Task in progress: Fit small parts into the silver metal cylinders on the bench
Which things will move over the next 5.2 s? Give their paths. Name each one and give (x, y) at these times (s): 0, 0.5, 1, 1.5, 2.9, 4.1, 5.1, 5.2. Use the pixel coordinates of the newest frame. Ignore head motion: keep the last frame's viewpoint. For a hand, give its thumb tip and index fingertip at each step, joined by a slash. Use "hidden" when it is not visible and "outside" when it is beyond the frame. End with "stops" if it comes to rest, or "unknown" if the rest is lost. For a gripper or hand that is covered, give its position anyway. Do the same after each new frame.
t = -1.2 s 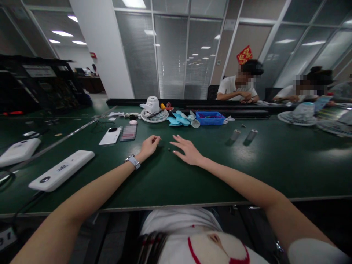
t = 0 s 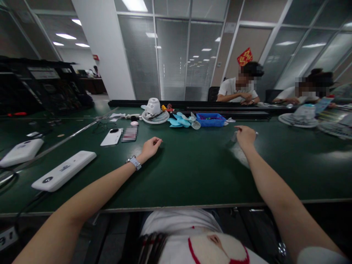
short silver metal cylinder: (234, 136) (234, 136) hidden hidden (182, 146) (180, 148) (230, 135) (230, 135)
left hand: (161, 140)/(161, 142) (161, 140)/(161, 143) (161, 140)/(161, 143) (161, 141)/(162, 143) (176, 145)/(179, 140) (171, 148)/(167, 144) (161, 141)/(163, 141) (161, 141)/(163, 141)
right hand: (240, 130)/(236, 127) (239, 131)/(234, 128) (238, 131)/(235, 128) (237, 131)/(235, 129) (178, 153)/(180, 145) (176, 156)/(178, 147) (226, 136)/(233, 133) (224, 136)/(236, 129)

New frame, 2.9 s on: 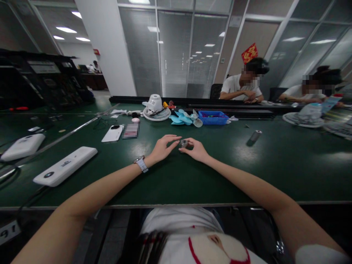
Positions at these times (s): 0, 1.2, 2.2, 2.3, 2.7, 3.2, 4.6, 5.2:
short silver metal cylinder: (184, 144) (182, 146) (233, 133) stops
left hand: (178, 143)/(181, 138) (173, 146)/(168, 141) (162, 138)/(165, 139) stops
right hand: (179, 150)/(182, 143) (178, 154)/(180, 145) (229, 134)/(236, 132) (227, 134)/(240, 128) (171, 157)/(166, 150) (188, 146)/(179, 146) (235, 128)/(231, 126) (231, 130)/(229, 128)

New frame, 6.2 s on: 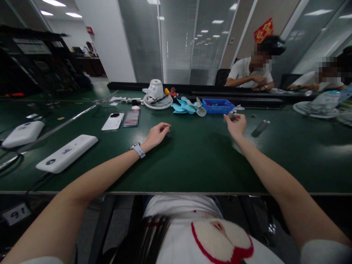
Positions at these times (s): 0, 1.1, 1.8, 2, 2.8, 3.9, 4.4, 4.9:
short silver metal cylinder: (232, 117) (185, 138) (239, 124) stops
left hand: (168, 127)/(171, 126) (176, 136)/(175, 131) (169, 125)/(167, 127) stops
right hand: (224, 117)/(233, 116) (179, 146)/(184, 139) (232, 124)/(240, 123) (231, 123)/(245, 118) (175, 143)/(169, 137) (243, 117)/(240, 114) (240, 118)/(237, 116) (238, 118)/(238, 116)

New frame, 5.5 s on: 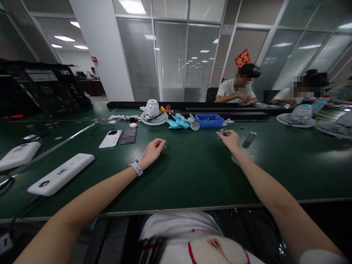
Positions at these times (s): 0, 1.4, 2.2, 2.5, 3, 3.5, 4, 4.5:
short silver metal cylinder: (224, 133) (180, 151) (229, 136) stops
small dark part: (169, 152) (169, 152) (169, 152) (169, 152) (171, 153) (221, 126) hidden hidden
left hand: (166, 141)/(166, 143) (150, 136)/(140, 130) (160, 142)/(162, 141) (161, 144)/(163, 143) stops
right hand: (217, 133)/(223, 133) (175, 156)/(178, 151) (224, 135)/(229, 134) (206, 133)/(212, 124) (172, 154)/(169, 153) (223, 129)/(221, 125) (231, 131)/(228, 129) (228, 131)/(229, 129)

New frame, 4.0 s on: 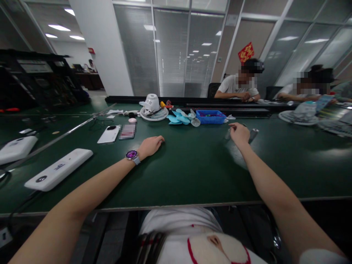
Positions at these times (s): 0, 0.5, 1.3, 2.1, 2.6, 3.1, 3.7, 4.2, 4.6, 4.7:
short silver metal cylinder: (228, 134) (228, 134) (230, 132) (178, 147) (217, 127) (223, 130) (231, 134) stops
left hand: (162, 142)/(164, 141) (162, 142)/(163, 141) (161, 141)/(163, 140) (177, 138)/(177, 135) (168, 139)/(168, 136) (159, 133)/(159, 135) (161, 135)/(160, 136) stops
right hand: (232, 128)/(229, 125) (229, 128)/(230, 125) (224, 132)/(230, 132) (174, 153)/(174, 148) (212, 129)/(215, 127) (213, 129)/(223, 120) (192, 143)/(183, 141) (232, 127)/(228, 125) (236, 127)/(231, 124) (236, 127)/(231, 124)

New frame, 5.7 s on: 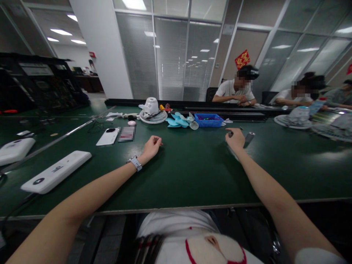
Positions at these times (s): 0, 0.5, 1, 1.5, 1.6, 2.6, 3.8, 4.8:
short silver metal cylinder: (230, 135) (214, 134) (180, 148) (180, 147) (191, 140) (232, 138) stops
left hand: (161, 139)/(160, 140) (166, 141)/(166, 139) (181, 144)/(181, 145) unknown
right hand: (228, 134)/(226, 129) (208, 135)/(214, 135) (174, 154)/(177, 147) (177, 151)/(180, 145) (188, 143)/(191, 139) (172, 156)/(165, 154) (236, 131)/(231, 129) (227, 137)/(236, 134)

